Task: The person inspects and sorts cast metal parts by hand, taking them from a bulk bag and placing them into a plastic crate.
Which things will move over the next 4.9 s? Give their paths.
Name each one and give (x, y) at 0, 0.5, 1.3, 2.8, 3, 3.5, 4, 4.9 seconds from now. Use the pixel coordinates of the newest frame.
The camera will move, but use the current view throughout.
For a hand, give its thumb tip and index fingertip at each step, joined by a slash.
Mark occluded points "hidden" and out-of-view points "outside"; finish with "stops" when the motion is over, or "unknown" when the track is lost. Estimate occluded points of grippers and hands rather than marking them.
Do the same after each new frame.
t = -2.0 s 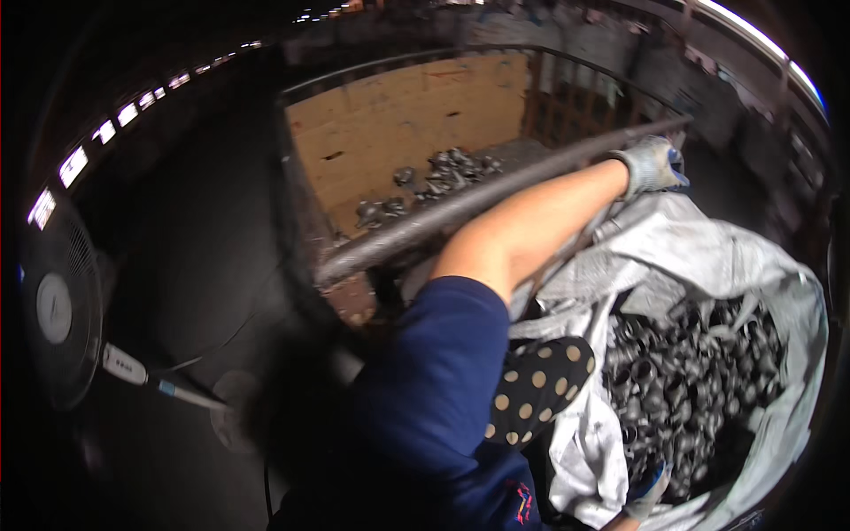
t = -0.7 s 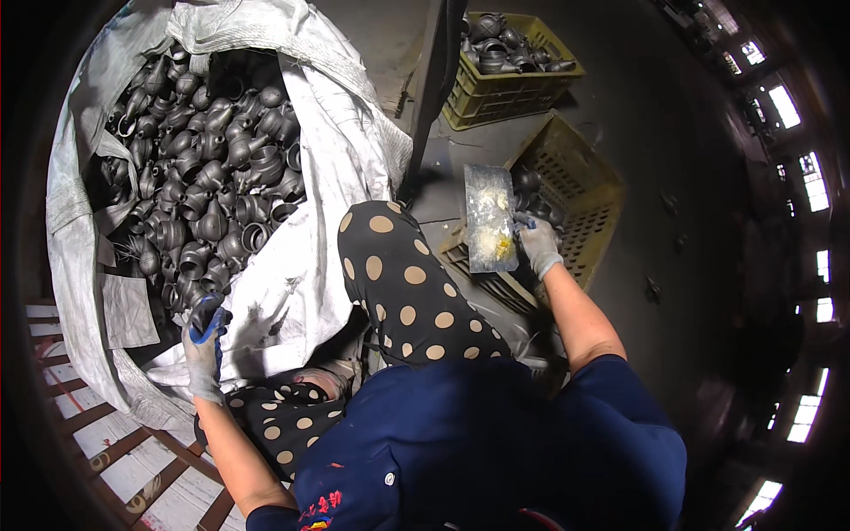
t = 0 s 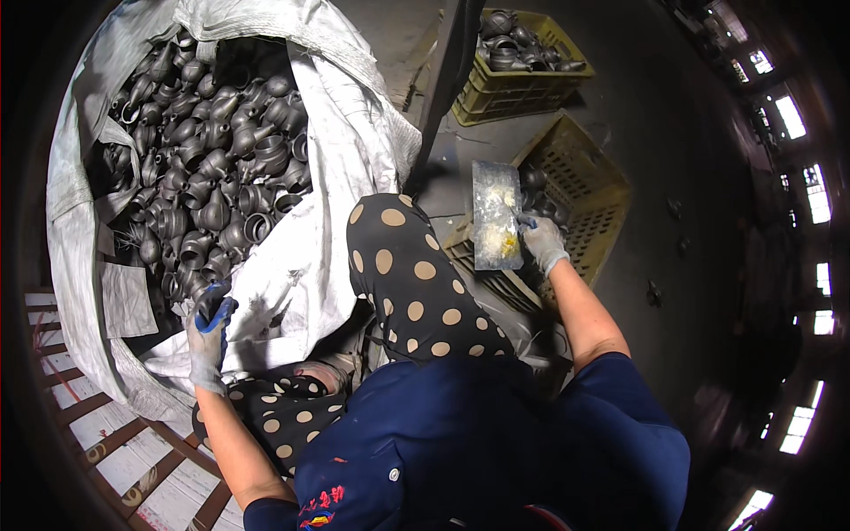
thin metal putty blade: (515, 220) (459, 136) (237, 172) (216, 183) (211, 190) (224, 173) (217, 168) (202, 200)
gray cast metal pipe fitting: hidden hidden hidden (188, 251) (195, 242) (203, 235) (203, 233) (214, 267)
left hand: (227, 303)/(224, 288) (205, 260)/(205, 250) (301, 287)/(309, 284) (166, 276)/(162, 272) (162, 283)/(165, 273) (177, 268)/(176, 252) (175, 263)/(191, 251) (225, 292)/(228, 273)
right hand: (524, 226)/(519, 217) (475, 169)/(451, 162) (244, 193)/(243, 196) (226, 211)/(221, 200) (224, 210)/(220, 206) (235, 200)/(230, 205) (228, 203)/(224, 199) (217, 239)/(213, 225)

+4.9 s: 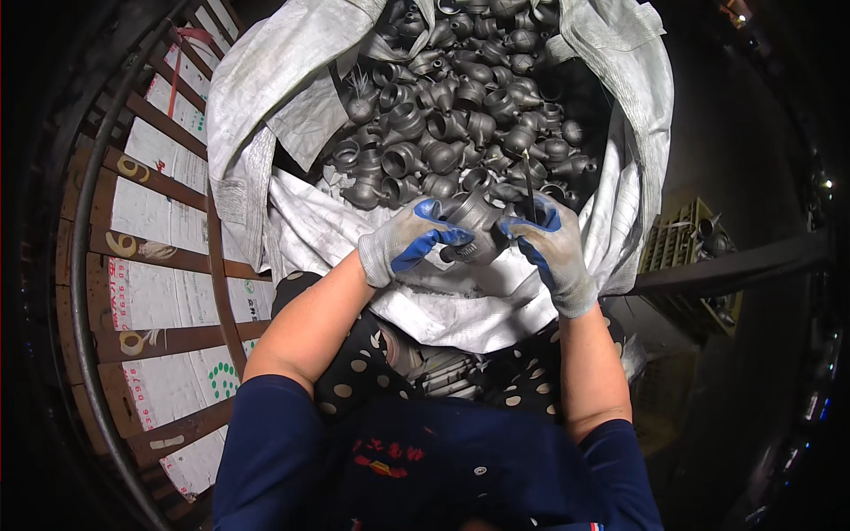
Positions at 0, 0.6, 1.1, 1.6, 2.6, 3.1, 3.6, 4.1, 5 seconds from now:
thin metal putty blade: (529, 183) (481, 202) (475, 204) (475, 204) (472, 204) (477, 208) (512, 192) (521, 172) (512, 177)
gray cast metal pipe fitting: (473, 227) (436, 180) (440, 184) (440, 184) (441, 187) (441, 188) (450, 193) (466, 207) (462, 209)
left hand: (456, 250)/(469, 240) (436, 218)/(445, 188) (431, 209)/(443, 191) (432, 205)/(444, 192) (430, 208)/(443, 192) (431, 208)/(443, 193) (439, 210)/(448, 192) (461, 232)/(471, 208) (456, 235)/(465, 207)
right hand: (511, 223)/(509, 204) (506, 240)/(503, 206) (503, 242)/(496, 213) (504, 243)/(496, 212) (507, 243)/(500, 215) (506, 242)/(499, 211) (497, 228)/(508, 190) (498, 202)/(503, 174) (496, 205)/(501, 180)

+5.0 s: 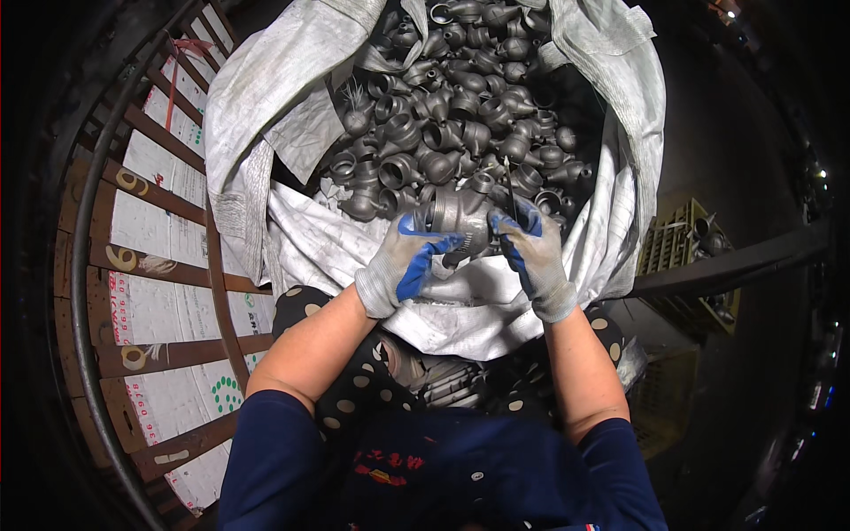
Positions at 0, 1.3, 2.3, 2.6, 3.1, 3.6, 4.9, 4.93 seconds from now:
thin metal putty blade: (510, 186) (585, 192) (547, 192) (545, 189) (527, 193) (507, 199) (540, 204) (541, 204)
gray cast metal pipe fitting: (461, 219) (499, 220) (474, 215) (477, 213) (418, 239) (70, 157) hidden hidden
left hand: (456, 245)/(464, 218) (471, 228)/(471, 201) (418, 192)/(428, 186) (415, 196)/(426, 179) (381, 221)/(385, 184) unknown
right hand: (495, 214)/(499, 190) (557, 201)/(545, 188) (529, 203)/(518, 208) (531, 204)/(523, 216) (493, 228)/(478, 215) (505, 229)/(491, 217) (534, 231)/(521, 223) (535, 231)/(521, 222)

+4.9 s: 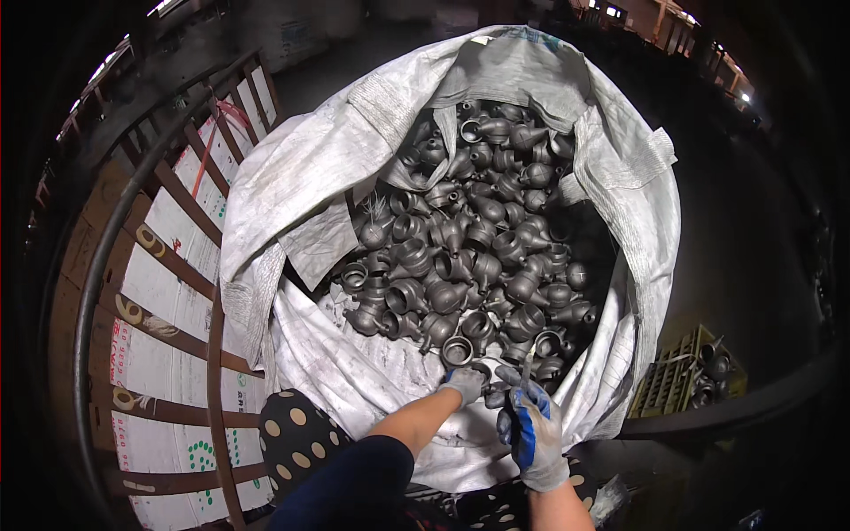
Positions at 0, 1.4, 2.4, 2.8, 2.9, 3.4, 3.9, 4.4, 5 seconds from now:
thin metal putty blade: (527, 366) (491, 356) (511, 364) (518, 352) (522, 350) (522, 350) (518, 351) (530, 353) (535, 366)
gray cast metal pipe fitting: (482, 373) (441, 366) (434, 350) (443, 342) (442, 343) (441, 352) (438, 356) (444, 366) (461, 396)
left hand: (481, 387)/(478, 382) (430, 342)/(437, 336) (402, 340)/(414, 319) (397, 328)/(403, 305) (398, 328)/(402, 308) (402, 335)/(409, 321) (392, 315)/(409, 319) (410, 345)/(426, 336) (457, 422)/(467, 348)
right hand: (515, 393)/(505, 381) (467, 376)/(484, 355) (477, 386)/(488, 353) (497, 374)/(491, 363) (502, 371)/(494, 364) (505, 370)/(493, 362) (503, 372)/(493, 373) (511, 370)/(503, 363) (500, 386)/(499, 368)

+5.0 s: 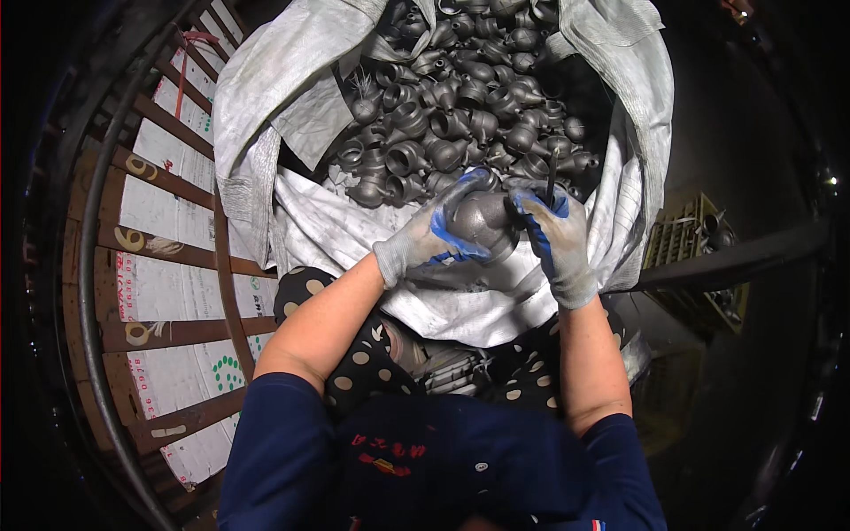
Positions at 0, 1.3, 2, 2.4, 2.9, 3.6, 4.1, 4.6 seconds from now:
thin metal putty blade: (551, 181) (479, 216) (479, 229) (512, 194) (524, 187) (541, 178) (531, 189) (580, 173)
gray cast metal pipe fitting: (481, 223) (451, 199) (453, 209) (461, 210) (464, 212) (394, 161) (71, 176) hidden
left hand: (481, 253)/(479, 176) (457, 229)/(441, 158) (454, 238)/(451, 168) (464, 232)/(459, 169) (471, 248)/(469, 177) (339, 150)/(414, 133) (47, 213)/(63, 169) (377, 117)/(389, 107)
right hand: (519, 203)/(515, 188) (511, 248)/(496, 217) (514, 250)/(502, 218) (499, 219)/(514, 186) (490, 229)/(485, 206) (537, 202)/(510, 190) (524, 210)/(509, 195) (571, 198)/(557, 177)

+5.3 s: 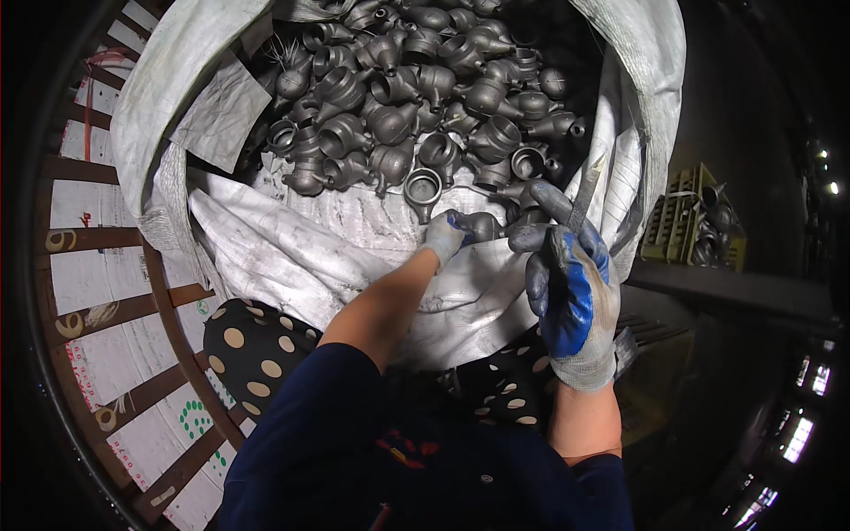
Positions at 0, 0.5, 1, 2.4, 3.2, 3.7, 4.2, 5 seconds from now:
thin metal putty blade: (583, 199) (546, 165) (527, 167) (522, 186) (510, 175) (488, 178) (505, 175) (501, 185)
gray cast metal pipe fitting: (479, 227) (407, 203) (388, 237) (381, 210) (393, 208) (377, 207) (373, 226) (359, 259)
left hand: (465, 225)/(461, 223) (366, 174)/(371, 152) (336, 191)/(353, 169) (348, 199)/(355, 157) (328, 199)/(359, 172) (325, 219)/(327, 151) (325, 215)/(330, 153) (325, 197)/(345, 182)
right hand: (568, 235)/(548, 201) (524, 203)/(517, 175) (496, 206)/(489, 182) (483, 221)/(471, 210) (505, 202)/(477, 203) (493, 202)/(458, 206) (499, 200)/(465, 196) (481, 232)/(462, 218)

